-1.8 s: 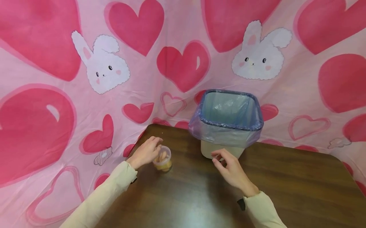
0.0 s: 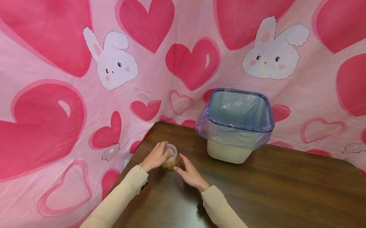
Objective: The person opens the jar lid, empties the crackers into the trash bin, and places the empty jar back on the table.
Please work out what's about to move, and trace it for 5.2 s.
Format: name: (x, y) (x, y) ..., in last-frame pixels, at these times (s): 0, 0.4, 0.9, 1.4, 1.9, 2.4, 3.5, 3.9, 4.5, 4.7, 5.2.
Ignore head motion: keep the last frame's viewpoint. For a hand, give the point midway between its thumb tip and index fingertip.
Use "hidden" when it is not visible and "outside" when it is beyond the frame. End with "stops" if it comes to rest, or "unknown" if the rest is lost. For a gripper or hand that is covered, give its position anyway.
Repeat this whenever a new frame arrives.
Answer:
clear lidded plastic jar of crackers: (170, 157) (170, 157) (169, 157) (169, 157) (172, 158) (174, 160) (183, 163) (186, 165) (193, 166) (194, 167) (200, 170)
left hand: (169, 148) (169, 148) (169, 148) (169, 149) (171, 150) (173, 152) (181, 157) (185, 158) (194, 160) (196, 161) (203, 164)
right hand: (176, 162) (174, 163) (174, 162) (175, 163) (178, 163) (181, 164) (190, 164) (192, 163) (198, 163) (200, 163) (206, 165)

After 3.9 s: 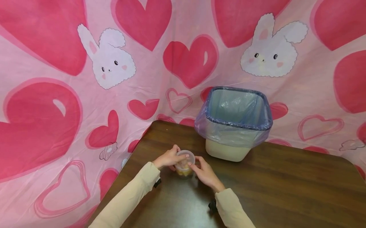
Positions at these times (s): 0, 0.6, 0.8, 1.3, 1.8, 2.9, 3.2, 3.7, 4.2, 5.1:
clear lidded plastic jar of crackers: (185, 163) (191, 165) (193, 166) (199, 168) (204, 170) (214, 175) (216, 176) (219, 179) (222, 182) (223, 183)
left hand: (183, 157) (192, 159) (194, 160) (201, 163) (205, 166) (212, 170) (213, 171) (216, 175) (218, 179) (218, 180)
right hand: (190, 162) (196, 162) (198, 162) (205, 164) (209, 165) (219, 169) (222, 170) (225, 172) (228, 174) (230, 176)

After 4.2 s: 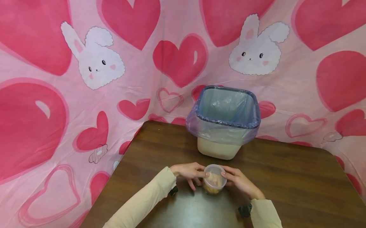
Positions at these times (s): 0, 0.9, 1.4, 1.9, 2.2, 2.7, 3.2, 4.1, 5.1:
left hand: (210, 176) (210, 178) (210, 176) (215, 173) (218, 179) stops
right hand: (220, 172) (221, 173) (222, 173) (223, 177) (219, 181) stops

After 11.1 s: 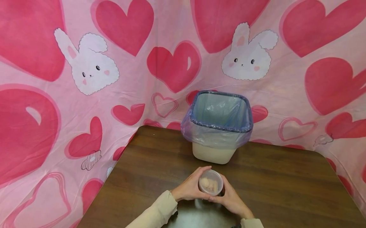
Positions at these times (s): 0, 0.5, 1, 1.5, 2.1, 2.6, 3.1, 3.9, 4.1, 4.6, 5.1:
left hand: (212, 184) (211, 184) (207, 183) (205, 182) (204, 182) (208, 182) (213, 184) (216, 186) (216, 187) (214, 187) (208, 185)

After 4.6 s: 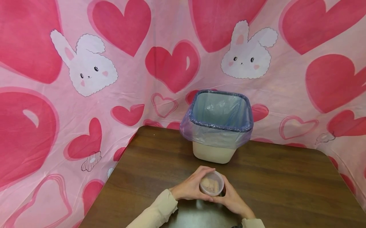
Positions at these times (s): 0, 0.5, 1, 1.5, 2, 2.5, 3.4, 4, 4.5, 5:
left hand: (214, 187) (208, 185) (205, 183) (207, 182) (215, 186) (221, 188) (211, 187) (208, 183) (217, 186) (218, 186)

